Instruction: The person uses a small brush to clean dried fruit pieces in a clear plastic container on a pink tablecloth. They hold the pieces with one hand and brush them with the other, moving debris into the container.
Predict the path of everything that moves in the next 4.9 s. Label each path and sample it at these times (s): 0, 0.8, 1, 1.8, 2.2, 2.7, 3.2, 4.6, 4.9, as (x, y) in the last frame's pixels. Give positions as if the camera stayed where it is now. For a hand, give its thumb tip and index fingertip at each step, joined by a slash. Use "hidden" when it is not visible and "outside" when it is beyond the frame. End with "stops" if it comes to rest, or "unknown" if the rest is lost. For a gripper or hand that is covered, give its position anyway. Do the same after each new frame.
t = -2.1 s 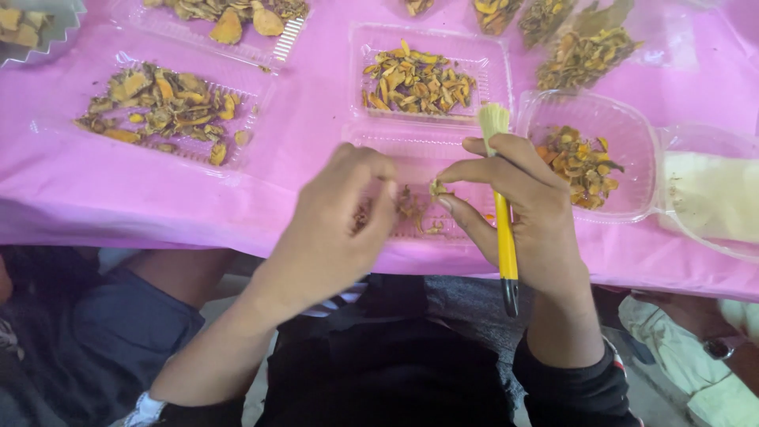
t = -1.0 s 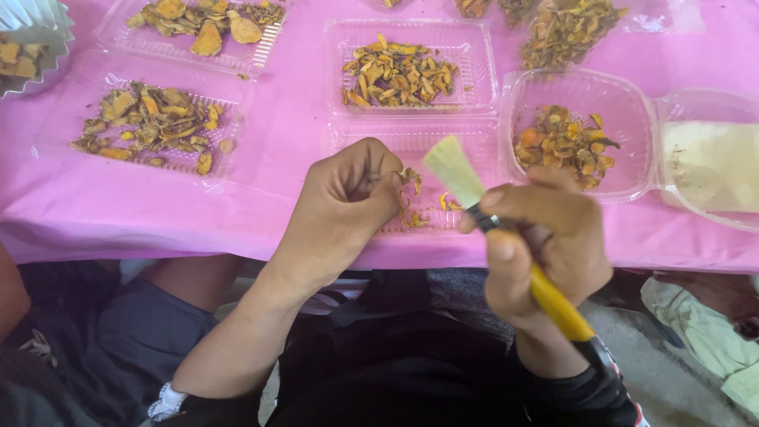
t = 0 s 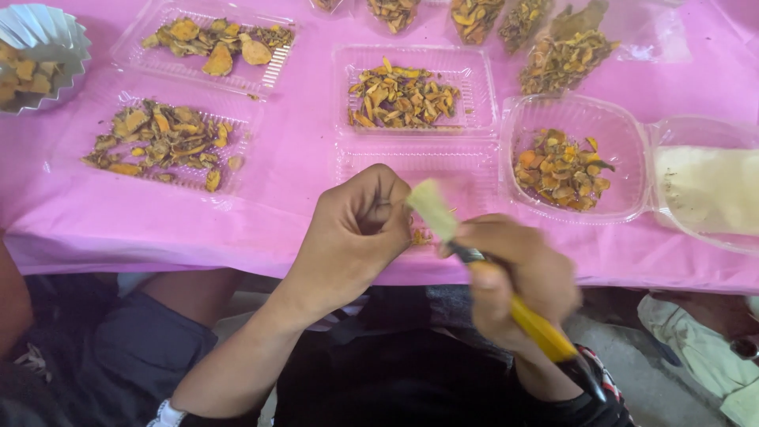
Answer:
yellow-handled brush: (503, 292) (492, 250) (495, 247) (513, 294) (489, 227) (475, 226) (524, 259) (483, 244) (475, 245)
small dried fruit piece: (416, 208) (431, 222) (434, 209) (405, 210) (404, 211) (422, 209) (410, 205) (430, 221) (425, 224)
left hand: (412, 211)/(396, 227) (414, 222)/(420, 222) (421, 226)/(424, 224) (405, 213)/(393, 223) (400, 212)/(390, 219) (413, 217)/(413, 230) (404, 234)/(388, 235) (422, 232)/(416, 240) (419, 239)/(409, 242)
right hand: (489, 275)/(474, 237) (444, 222)/(438, 213) (443, 212)/(439, 207) (491, 259)/(475, 245) (444, 220)/(441, 196) (431, 214)/(432, 209) (500, 238)/(491, 224) (437, 228)/(434, 221) (438, 226)/(432, 218)

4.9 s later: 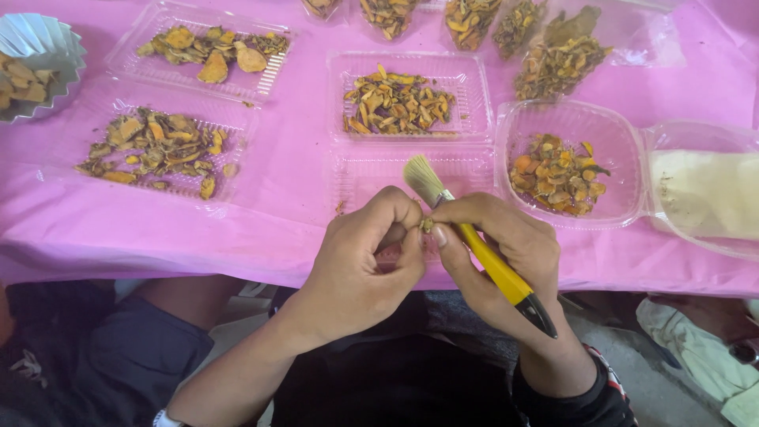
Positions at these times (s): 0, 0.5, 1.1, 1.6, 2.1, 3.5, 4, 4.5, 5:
yellow-handled brush: (478, 247) (539, 299) (531, 264) (660, 203) (664, 172) hidden (424, 231) (411, 224) (443, 222)
small dried fruit piece: (427, 225) (416, 221) (417, 223) (594, 174) (611, 148) hidden hidden hidden hidden
left hand: (421, 241)/(411, 244) (411, 239)/(396, 245) (411, 240)/(403, 247) (355, 204)/(358, 201) (343, 203)/(343, 214) (354, 208)/(352, 218) (354, 211)/(358, 211) (354, 209)/(357, 213) (364, 217)/(368, 212)
right hand: (440, 227)/(435, 220) (497, 267)/(495, 251) (486, 245)/(479, 235) (599, 167)/(602, 171) (621, 145)/(637, 153) unknown

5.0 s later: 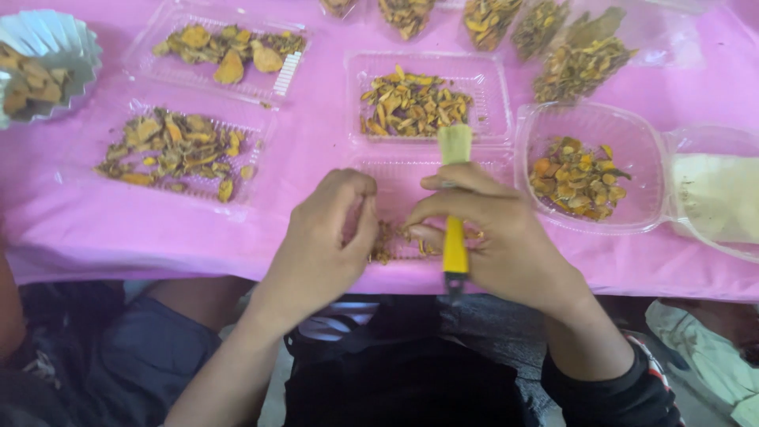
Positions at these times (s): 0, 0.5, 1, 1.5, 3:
yellow-handled brush: (454, 216) (507, 215) (530, 283) (550, 283) (528, 279)
thin dried fruit piece: (406, 231) (450, 209) (438, 203) (427, 198) (428, 202)
left hand: (375, 211)/(379, 206) (442, 216)/(443, 225) (423, 214)/(428, 215) (420, 207)/(420, 218) (421, 210)/(429, 220)
right hand: (413, 238)/(409, 225) (454, 211)/(459, 197) (527, 269)/(487, 239) (548, 278)/(510, 231) (503, 251)/(492, 232)

